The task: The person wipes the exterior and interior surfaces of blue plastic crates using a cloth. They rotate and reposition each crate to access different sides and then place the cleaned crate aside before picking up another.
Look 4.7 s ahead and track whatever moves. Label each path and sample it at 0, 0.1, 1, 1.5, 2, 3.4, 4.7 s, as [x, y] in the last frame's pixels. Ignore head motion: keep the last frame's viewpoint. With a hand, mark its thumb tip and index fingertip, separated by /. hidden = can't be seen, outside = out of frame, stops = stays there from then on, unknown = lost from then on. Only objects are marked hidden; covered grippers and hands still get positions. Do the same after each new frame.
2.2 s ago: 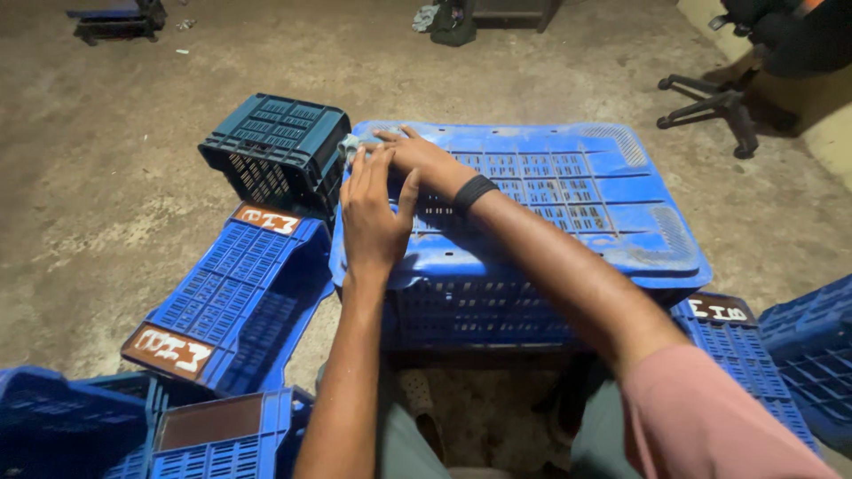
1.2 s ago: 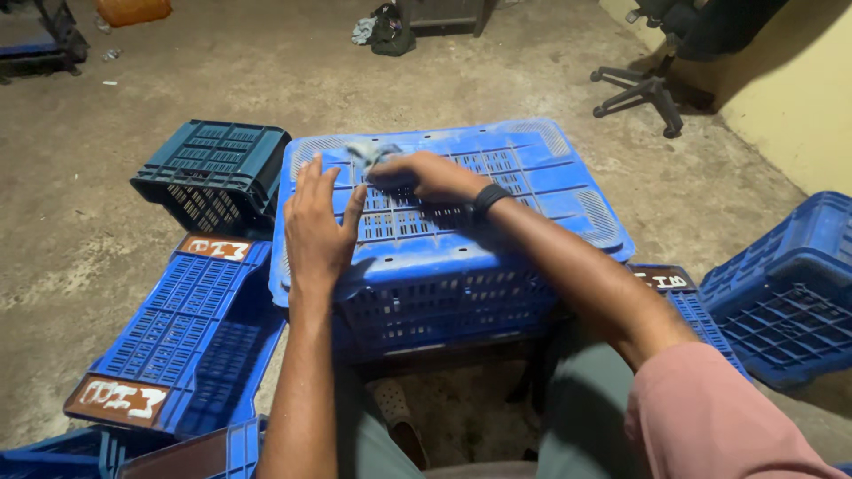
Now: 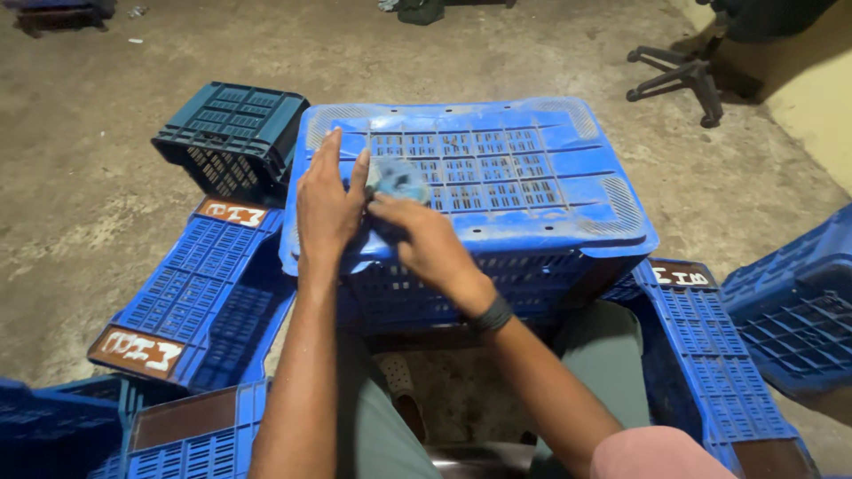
large blue plastic crate: [466, 210] [468, 210] [462, 215] [467, 214] [463, 202] [464, 202] [466, 190]
light blue cloth: [397, 182] [388, 182] [336, 184] [354, 132] [381, 100] [412, 168] [561, 95]
left hand: [366, 153]/[335, 131] [360, 154]/[333, 134] [293, 157]/[295, 147] [280, 154]/[288, 145] [285, 148]/[292, 142] [301, 145]/[307, 145] [375, 165]/[369, 159]
right hand: [416, 237]/[383, 203] [407, 240]/[371, 211] [348, 243]/[317, 211] [382, 157]/[371, 155] [391, 141]/[376, 123] [477, 221]/[421, 199] [591, 117]/[570, 94]

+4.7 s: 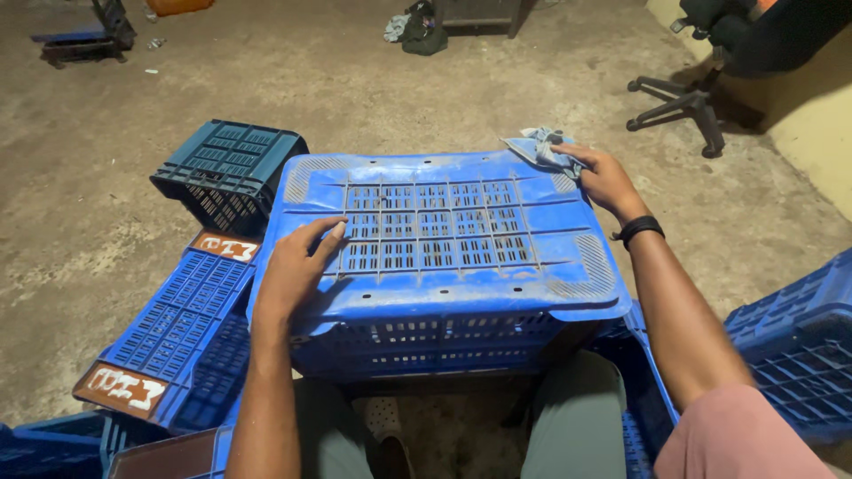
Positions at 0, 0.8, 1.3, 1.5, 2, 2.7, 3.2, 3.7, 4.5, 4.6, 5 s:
large blue plastic crate: [439, 255] [433, 262] [431, 266] [433, 269] [431, 273] [427, 273] [423, 279] [428, 282] [437, 284] [435, 280] [446, 266]
light blue cloth: [546, 150] [536, 253] [395, 260] [359, 268] [466, 216] [298, 263] [244, 210] [355, 160] [278, 157] [249, 173] [207, 272]
left hand: [342, 230]/[340, 221] [336, 234]/[335, 225] [332, 233]/[333, 228] [327, 229]/[332, 227] [309, 224]/[318, 224] [224, 235]/[265, 215] [176, 256]/[234, 226] [188, 247]/[241, 226] [197, 241]/[235, 231] [186, 246]/[225, 234] [169, 269]/[215, 240]
right hand: [576, 174]/[554, 150] [559, 310]/[538, 266] [413, 294]/[402, 256] [373, 303]/[361, 271] [493, 257]/[474, 236] [302, 319]/[268, 293] [284, 241]/[254, 233] [385, 180]/[373, 168] [304, 195]/[276, 173] [278, 204]/[245, 186] [253, 296]/[203, 285]

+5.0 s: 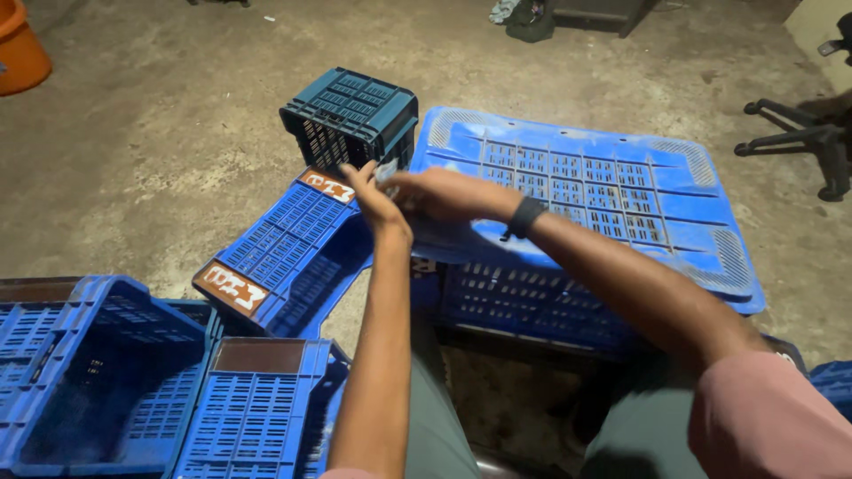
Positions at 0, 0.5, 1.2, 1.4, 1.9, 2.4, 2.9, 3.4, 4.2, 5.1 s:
large blue plastic crate: [572, 229] [559, 232] [571, 238] [570, 233] [568, 233] [552, 234] [577, 233] stops
light blue cloth: [387, 177] [384, 198] [577, 233] [675, 234] [490, 221] [657, 190] [557, 170] [499, 144] [596, 131] [631, 191]
left hand: [343, 174]/[373, 163] [350, 205]/[366, 195] [386, 173]/[375, 164] [422, 153]/[404, 143] [463, 169]/[435, 160] [463, 174]/[436, 164] [486, 180]/[463, 157] [469, 162]/[436, 145] [464, 162]/[439, 155] [464, 164]/[448, 164]
right hand: [416, 207]/[382, 187] [402, 206]/[383, 187] [633, 296]/[600, 254] [693, 277]/[688, 252] [521, 254]/[499, 225] [696, 232]/[676, 204] [559, 209]/[542, 181] [492, 189]/[466, 172] [606, 160]/[595, 136] [668, 241]/[632, 204]

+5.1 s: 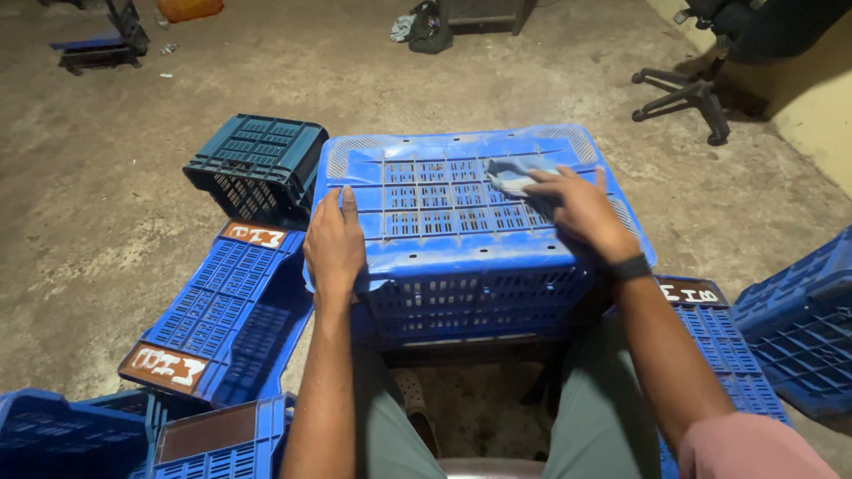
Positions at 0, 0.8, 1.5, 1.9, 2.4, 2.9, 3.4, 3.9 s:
large blue plastic crate: [477, 232] [478, 227] [477, 225] [477, 226] [481, 226] [479, 219] [476, 227] [460, 224]
light blue cloth: [519, 177] [518, 217] [567, 163] [608, 130] [630, 138] [658, 148] [692, 160] [598, 174]
left hand: [347, 191]/[338, 192] [347, 187]/[344, 194] [349, 186]/[349, 204] [265, 213]/[278, 206] [314, 264]/[342, 259] [241, 173]/[316, 179] [326, 173]/[297, 171] [545, 186]/[507, 149]
right hand: [562, 216]/[523, 189] [567, 272]/[530, 231] [595, 164]/[578, 140] [640, 147]/[628, 122] [638, 266]/[623, 261] [662, 199]/[654, 182] [701, 183]/[703, 153] [631, 201]/[612, 181]

